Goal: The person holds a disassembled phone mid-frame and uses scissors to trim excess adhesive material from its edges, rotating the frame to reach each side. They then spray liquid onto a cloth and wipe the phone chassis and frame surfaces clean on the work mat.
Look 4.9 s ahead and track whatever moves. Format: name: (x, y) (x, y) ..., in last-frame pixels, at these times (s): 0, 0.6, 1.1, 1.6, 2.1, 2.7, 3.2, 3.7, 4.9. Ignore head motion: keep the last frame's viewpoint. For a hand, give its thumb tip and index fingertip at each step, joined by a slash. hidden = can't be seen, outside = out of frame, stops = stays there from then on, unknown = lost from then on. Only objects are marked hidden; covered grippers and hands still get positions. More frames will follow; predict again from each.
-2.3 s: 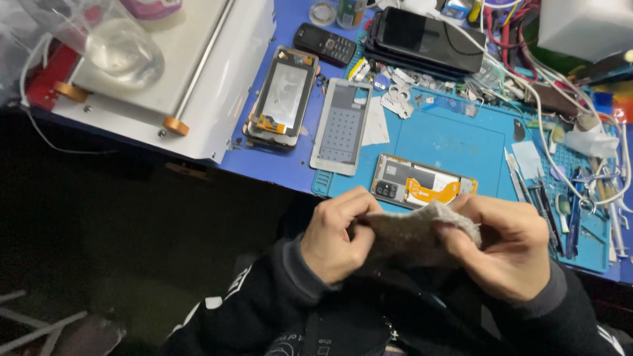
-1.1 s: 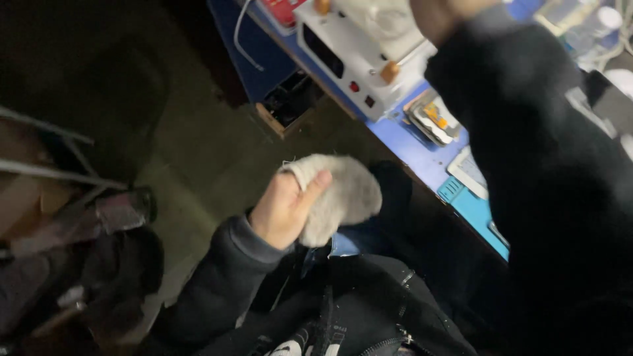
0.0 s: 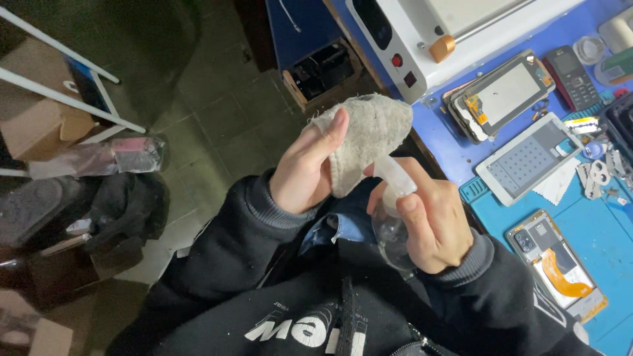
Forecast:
grey cleaning cloth: (364, 136) (364, 176) (400, 216) (531, 339) (550, 339) outside (569, 347) (559, 301) (572, 297)
clear spray bottle: (396, 220) (476, 3) (476, 3) hidden hidden hidden hidden hidden hidden
left hand: (338, 114)/(377, 112) (348, 143)/(372, 142) (426, 191)/(408, 214) (555, 337)/(540, 338) (611, 321)/(589, 323) (561, 346)/(562, 337) (550, 303)/(590, 288) (530, 300)/(583, 268) (539, 302)/(581, 270)
right hand: (407, 190)/(375, 187) outside/(625, 2) (489, 129)/(554, 71) (562, 332)/(536, 326) (543, 351)/(528, 319) outside/(571, 337) (556, 355)/(565, 337) (551, 317)/(557, 300) (556, 317)/(562, 304)

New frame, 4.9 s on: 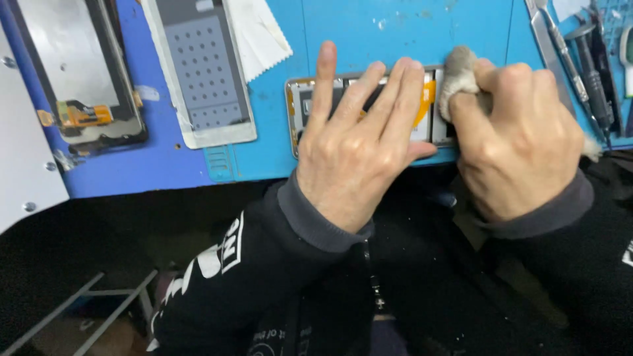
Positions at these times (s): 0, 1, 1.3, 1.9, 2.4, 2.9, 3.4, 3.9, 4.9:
grey cleaning cloth: (461, 84) (533, 141) (475, 110) (303, 113) (463, 106) (506, 83) (318, 126) (331, 138) (351, 164)
phone chassis with orange A51 flex cable: (376, 111) (363, 128) (351, 136) (350, 138) (357, 144) (362, 139) (364, 126) (362, 128) (359, 141)
left hand: (424, 158)/(412, 69) (425, 192)/(423, 128) (400, 184)/(405, 153) (399, 200)/(401, 171) (399, 193)/(411, 158) (397, 194)/(417, 156) (404, 204)/(425, 164) (402, 206)/(421, 159) (309, 210)/(302, 183)
right hand: (464, 142)/(455, 118) (511, 165)/(517, 128) (512, 132)/(481, 109) (328, 122)/(314, 109) (473, 130)/(428, 109) (501, 90)/(487, 70) (362, 142)/(332, 125) (383, 150)/(348, 139) (379, 185)/(374, 173)

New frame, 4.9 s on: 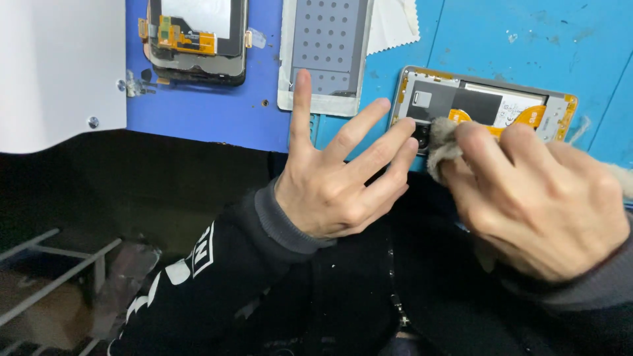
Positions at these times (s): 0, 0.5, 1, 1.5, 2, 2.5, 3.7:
grey cleaning cloth: (447, 148) (465, 185) (456, 173) (425, 167) (465, 170) (605, 207) (567, 115)
phone chassis with orange A51 flex cable: (485, 117) (481, 118) (489, 118) (489, 117) (504, 106) (500, 106) (492, 115)
left hand: (394, 181)/(400, 150) (390, 165)/(417, 125) (372, 154)/(423, 101) (386, 169)/(426, 104) (404, 167)/(443, 112) (419, 182)/(436, 115) (489, 211)/(529, 156)
right hand: (472, 174)/(470, 161) (484, 219)/(468, 191) (468, 201)/(446, 176) (447, 197)/(427, 172) (491, 204)/(481, 178) (606, 252)/(592, 212) (572, 161)/(561, 132)

